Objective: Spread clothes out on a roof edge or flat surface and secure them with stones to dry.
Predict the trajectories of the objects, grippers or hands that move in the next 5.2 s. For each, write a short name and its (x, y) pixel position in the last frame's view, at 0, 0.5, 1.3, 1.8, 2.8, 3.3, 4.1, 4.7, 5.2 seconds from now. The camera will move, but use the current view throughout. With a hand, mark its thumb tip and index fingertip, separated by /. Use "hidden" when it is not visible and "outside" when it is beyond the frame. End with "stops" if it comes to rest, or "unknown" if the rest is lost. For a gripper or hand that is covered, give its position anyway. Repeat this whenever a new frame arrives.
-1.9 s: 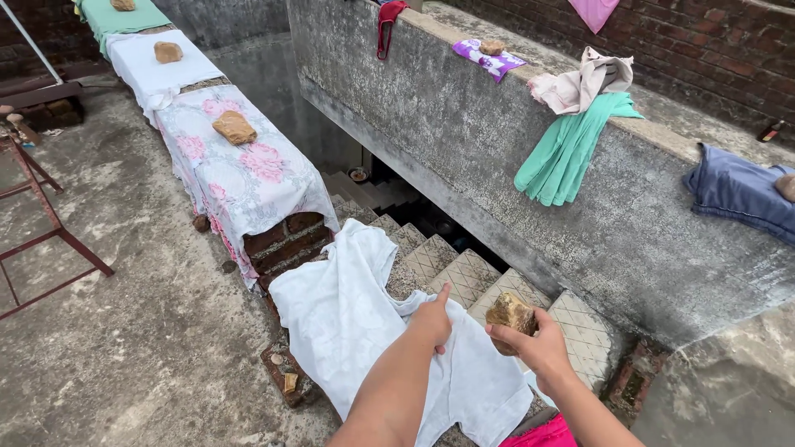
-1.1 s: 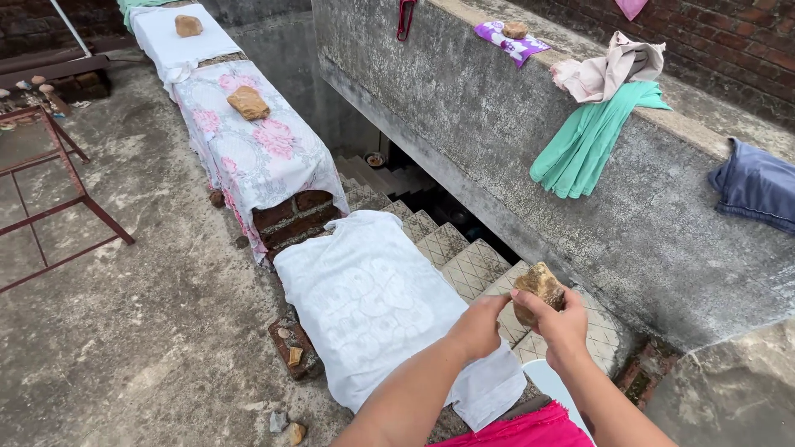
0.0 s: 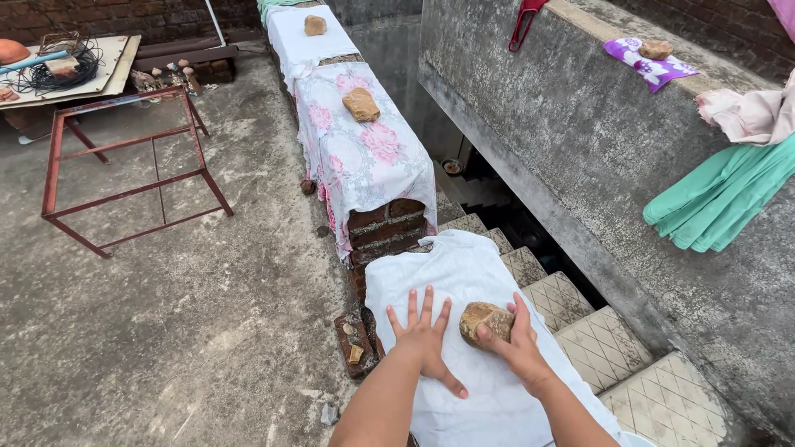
rough tan-brown stone: (486, 324) (476, 323) (507, 324) hidden hidden hidden hidden hidden hidden
left hand: (457, 402)/(443, 297) (458, 397)/(446, 294) (461, 382)/(443, 294) (358, 296)/(342, 223) (281, 147)/(273, 102) (297, 102)/(296, 62) (329, 93)/(345, 60) (349, 71)/(352, 40) (303, 23)/outside
right hand: (473, 339)/(512, 297) (475, 309)/(488, 284) (445, 320)/(451, 312) (341, 253)/(358, 217) (266, 110)/(280, 94) (289, 69)/(300, 61) (326, 68)/(344, 64) (342, 49)/(356, 43) (293, 3)/outside

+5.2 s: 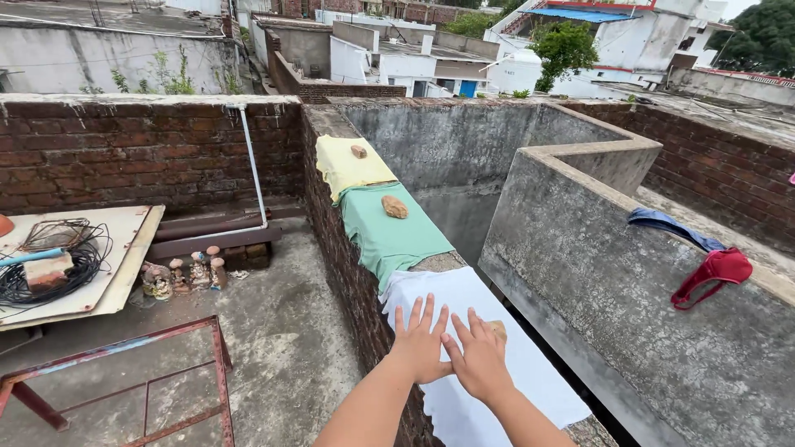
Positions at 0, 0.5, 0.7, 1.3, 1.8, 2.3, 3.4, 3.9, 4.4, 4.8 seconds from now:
pinkish oblong stone: (358, 151) (358, 151) (358, 151) (358, 151) (358, 151) (358, 151) (358, 151) (362, 152) (348, 134) (349, 131)
left hand: (459, 370)/(443, 306) (463, 314)/(465, 272) (465, 312)/(467, 270) (352, 249)/(336, 207) (357, 214)/(340, 181) (353, 177)/(337, 157) (344, 156)/(339, 143) (352, 154)/(348, 144) (345, 162)/(347, 148) (344, 162)/(344, 146)
right hand: (446, 337)/(455, 314) (454, 300)/(475, 281) (456, 295)/(479, 276) (370, 245)/(380, 229) (356, 200)/(361, 188) (359, 169)/(363, 161) (354, 161)/(363, 157) (361, 163)/(366, 155) (351, 142)/(349, 132) (347, 143)/(354, 134)

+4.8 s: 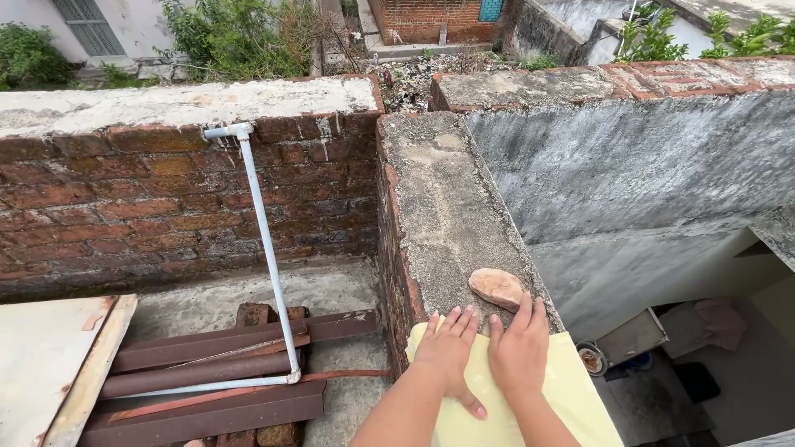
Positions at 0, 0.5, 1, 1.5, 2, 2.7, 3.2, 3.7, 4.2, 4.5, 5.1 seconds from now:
pale yellow flower-print T-shirt: (497, 404) (497, 404) (499, 412) (497, 408) (491, 411) (522, 425) (506, 425) (342, 429) outside (96, 445) outside
left hand: (475, 422)/(473, 314) (482, 413)/(462, 316) (475, 409)/(455, 330) (474, 402)/(455, 366) (473, 408)/(435, 368) (460, 379)/(457, 372) (427, 361)/(399, 321) (255, 325)/(263, 314) (166, 343)/(188, 312) (135, 371)/(146, 349) (137, 360)/(126, 335)
right hand: (489, 323)/(516, 293) (489, 341)/(494, 342) (479, 348)/(482, 340) (500, 342)/(508, 324) (488, 350)/(496, 351) (437, 400)/(455, 368) (426, 297)/(412, 300) (310, 254)/(309, 258) (172, 357)/(189, 309) (160, 340)/(153, 330) (163, 401)/(203, 366)

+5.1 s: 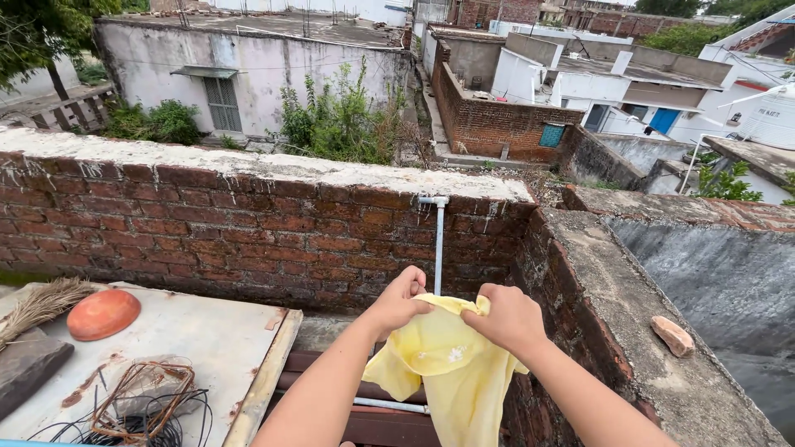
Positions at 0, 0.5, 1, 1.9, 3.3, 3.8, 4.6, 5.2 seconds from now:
pale yellow flower-print T-shirt: (453, 366) (435, 353) (439, 350) (451, 356) (494, 371) (577, 413) outside outside
left hand: (425, 303)/(418, 288) (387, 296)/(412, 267) (375, 288)/(400, 256) (370, 277)/(380, 271) (434, 256)/(443, 256) (502, 267)/(502, 275) (661, 248)/(648, 258) (742, 275)/(721, 286)
right hand: (465, 319)/(481, 307) (513, 329)/(481, 311) (520, 292)/(506, 275) (572, 322)/(576, 301) (583, 341)/(587, 343) (735, 438)/outside outside outside

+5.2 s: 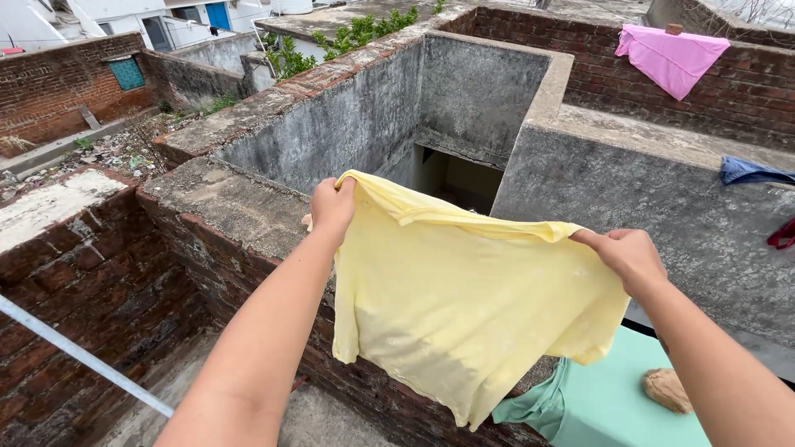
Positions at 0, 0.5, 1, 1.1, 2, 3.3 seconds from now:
pale yellow flower-print T-shirt: (462, 298) (461, 292) (446, 301) (441, 303) (421, 316) (431, 327)
left hand: (349, 178)/(345, 193) (389, 176)/(383, 188) (384, 196)/(376, 207) (381, 200)/(374, 211) (406, 268)/(393, 266) (373, 291)/(354, 279)
right hand: (575, 239)/(590, 258) (558, 235)/(576, 253) (532, 247)/(551, 258) (526, 247)/(545, 259) (460, 280)/(475, 289) (505, 341)/(520, 324)

